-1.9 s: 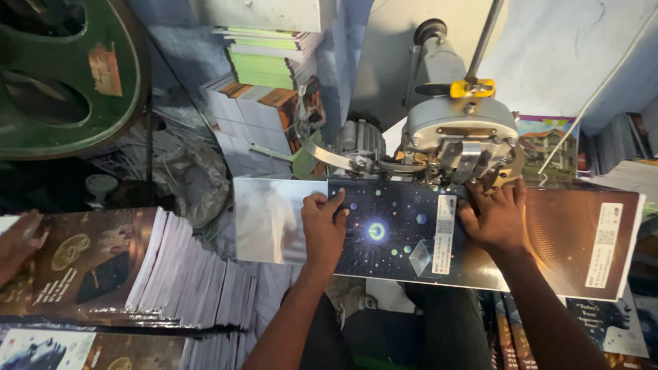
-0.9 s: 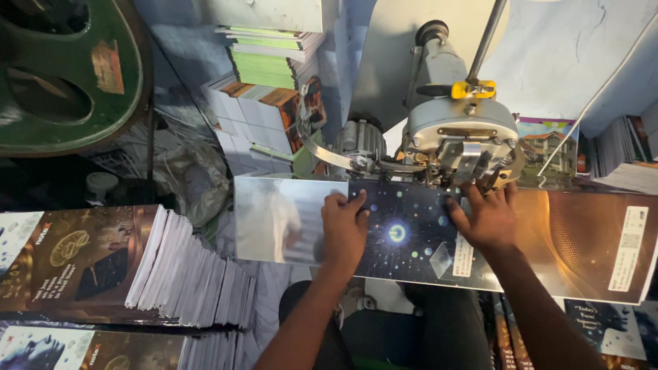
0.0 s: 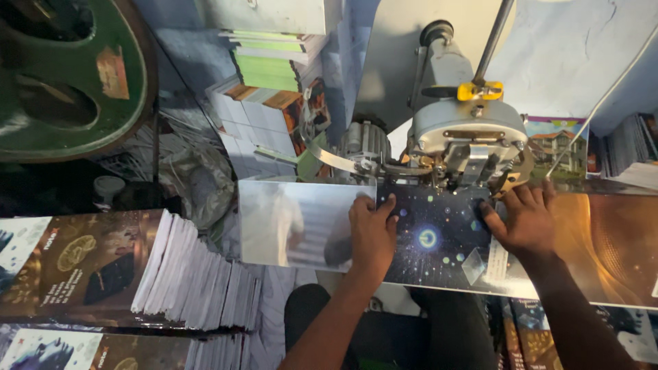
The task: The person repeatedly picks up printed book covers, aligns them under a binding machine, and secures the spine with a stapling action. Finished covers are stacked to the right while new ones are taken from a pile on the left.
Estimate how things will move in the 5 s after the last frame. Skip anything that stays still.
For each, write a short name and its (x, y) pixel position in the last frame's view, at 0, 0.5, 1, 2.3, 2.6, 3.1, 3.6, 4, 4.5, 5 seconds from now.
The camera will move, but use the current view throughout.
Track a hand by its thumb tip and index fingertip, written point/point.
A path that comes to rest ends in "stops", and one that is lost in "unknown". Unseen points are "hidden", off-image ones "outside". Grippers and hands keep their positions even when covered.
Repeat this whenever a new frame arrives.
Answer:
blue and brown covered booklet: (526, 245) (534, 248) (541, 248) (554, 252) (571, 251) (564, 251) (573, 253) (595, 257) (651, 276) outside
left hand: (395, 218)/(394, 196) (396, 221)/(395, 198) (402, 224)/(406, 201) (428, 233)/(433, 206) (430, 233)/(433, 206) (427, 233)/(433, 205) (430, 230)/(436, 204) (422, 231)/(432, 205) (427, 232)/(435, 207) (425, 237)/(430, 208)
right hand: (484, 208)/(495, 184) (481, 214)/(497, 200) (456, 209)/(464, 193) (469, 217)/(474, 190) (470, 213)/(474, 189) (500, 217)/(503, 193) (561, 238)/(555, 187) (583, 237)/(583, 196) outside outside

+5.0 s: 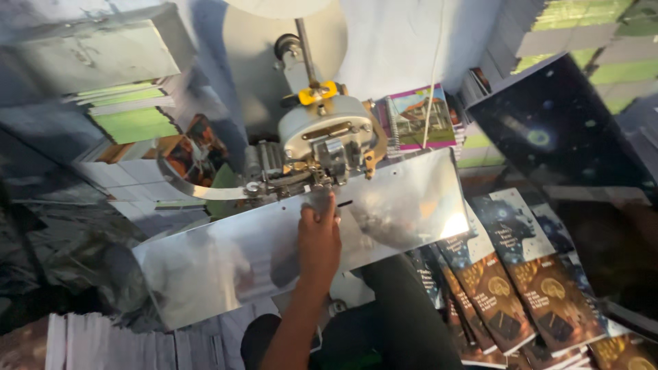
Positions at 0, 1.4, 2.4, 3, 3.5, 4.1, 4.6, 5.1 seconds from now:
blue and brown covered booklet: (23, 347) (23, 347) (23, 347) (23, 347) outside outside outside outside
left hand: (338, 222)/(332, 195) (337, 222)/(330, 193) (275, 242)/(266, 223) (179, 275)/(152, 255) outside outside outside outside
right hand: (611, 206)/(608, 200) (393, 200)/(384, 179) (292, 228)/(272, 215) (281, 239)/(264, 215) (282, 242)/(267, 218) (286, 242)/(271, 216) (279, 243)/(264, 217) (218, 303)/(214, 281)

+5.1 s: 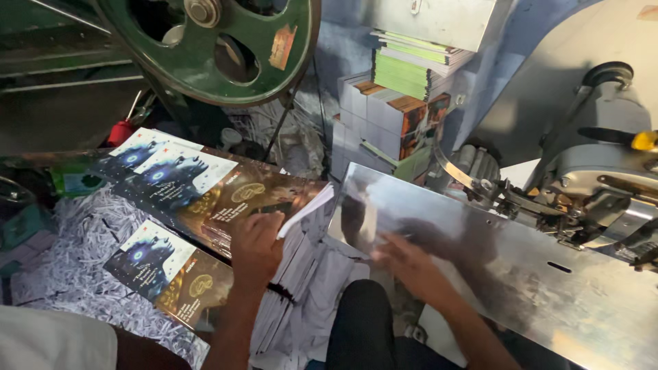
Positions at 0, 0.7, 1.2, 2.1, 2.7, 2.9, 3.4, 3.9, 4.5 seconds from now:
blue and brown covered booklet: (216, 193) (251, 207) (301, 226) (340, 235) (339, 237) (340, 238) (354, 244) (373, 241) (369, 246)
left hand: (278, 233)/(280, 214) (334, 272)/(334, 258) (345, 223)/(337, 194) (366, 223)/(364, 195) (370, 228)/(360, 206) (372, 227)/(361, 203) (378, 230)/(372, 202) (321, 186)/(297, 176) (275, 193)/(263, 200)
right hand: (383, 257)/(383, 237) (340, 237)/(330, 227) (404, 261)/(396, 250) (453, 272)/(443, 257) (452, 317)/(443, 305) (450, 321)/(440, 315) (470, 320)/(459, 317) (499, 325)/(486, 327) (496, 326)/(485, 325)

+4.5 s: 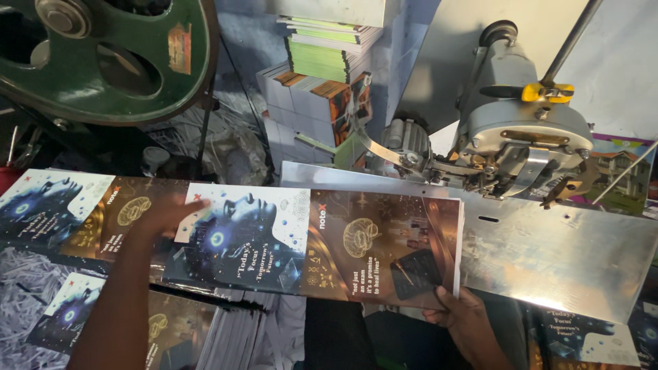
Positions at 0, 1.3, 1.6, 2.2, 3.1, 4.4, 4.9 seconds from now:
blue and brown covered booklet: (308, 243) (306, 220) (289, 222) (244, 212) (246, 167) (357, 223) (369, 222)
left hand: (207, 205)/(197, 215) (141, 191)/(137, 177) (123, 155)/(118, 139) (38, 118)/(30, 99) (104, 78)/(98, 63) (262, 158)/(261, 155) (272, 159)/(272, 156)
right hand: (442, 289)/(434, 291) (469, 253)/(443, 259) (471, 265)/(470, 276) (431, 280)/(431, 285) (389, 196)/(375, 185) (495, 216)/(493, 222) (512, 219)/(543, 225)

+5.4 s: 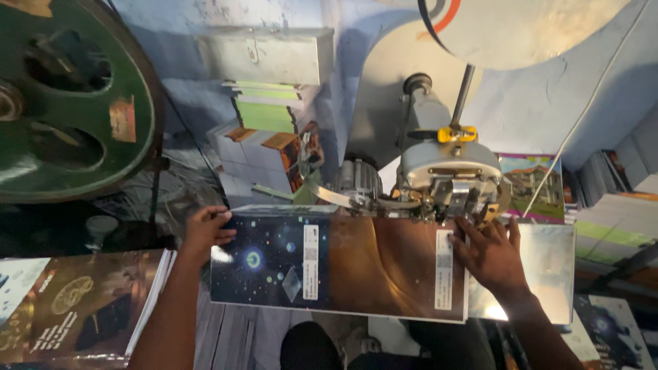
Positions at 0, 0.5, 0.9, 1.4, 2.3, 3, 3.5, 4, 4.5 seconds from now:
blue and brown covered booklet: (333, 263) (331, 262) (340, 262) (359, 262) (377, 269) (383, 269) (396, 269) (411, 269) (418, 268)
left hand: (227, 215)/(226, 210) (227, 215)/(225, 210) (236, 215)/(232, 210) (256, 217)/(246, 209) (272, 221)/(262, 213) (277, 222)/(266, 211) (288, 222)/(277, 214) (301, 220)/(291, 210) (306, 223)/(297, 213)
right hand: (453, 245)/(461, 218) (453, 242)/(462, 216) (461, 243)/(469, 220) (483, 243)/(491, 218) (502, 249)/(509, 219) (508, 246)/(519, 220) (444, 242)/(451, 219) (451, 244)/(460, 215) (454, 242)/(468, 215)

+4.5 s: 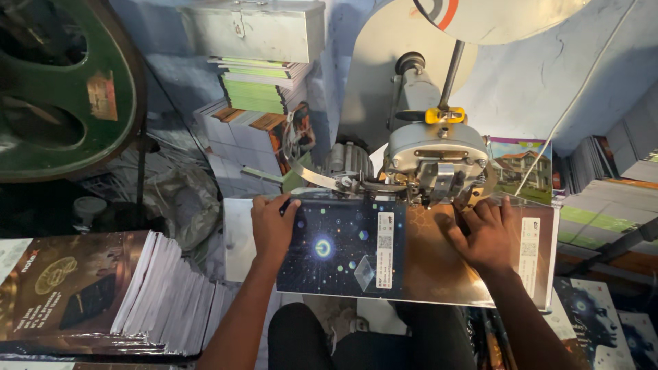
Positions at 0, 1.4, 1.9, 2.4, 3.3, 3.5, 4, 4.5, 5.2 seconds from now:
blue and brown covered booklet: (409, 250) (445, 255) (448, 256) (468, 257) (496, 258) (497, 261) (505, 260) (509, 259) (523, 260)
left hand: (298, 204)/(288, 193) (325, 221)/(319, 210) (327, 223)/(322, 210) (343, 222)/(340, 214) (366, 230)/(363, 218) (368, 229)/(365, 218) (372, 230)/(370, 216) (380, 231)/(376, 213) (402, 236)/(401, 219)
right hand: (446, 225)/(461, 198) (442, 226)/(450, 201) (444, 227)/(454, 201) (432, 221)/(441, 202) (456, 226)/(469, 208) (459, 225)/(471, 209) (450, 225)/(461, 205) (421, 224)/(434, 205) (442, 228)/(459, 218)

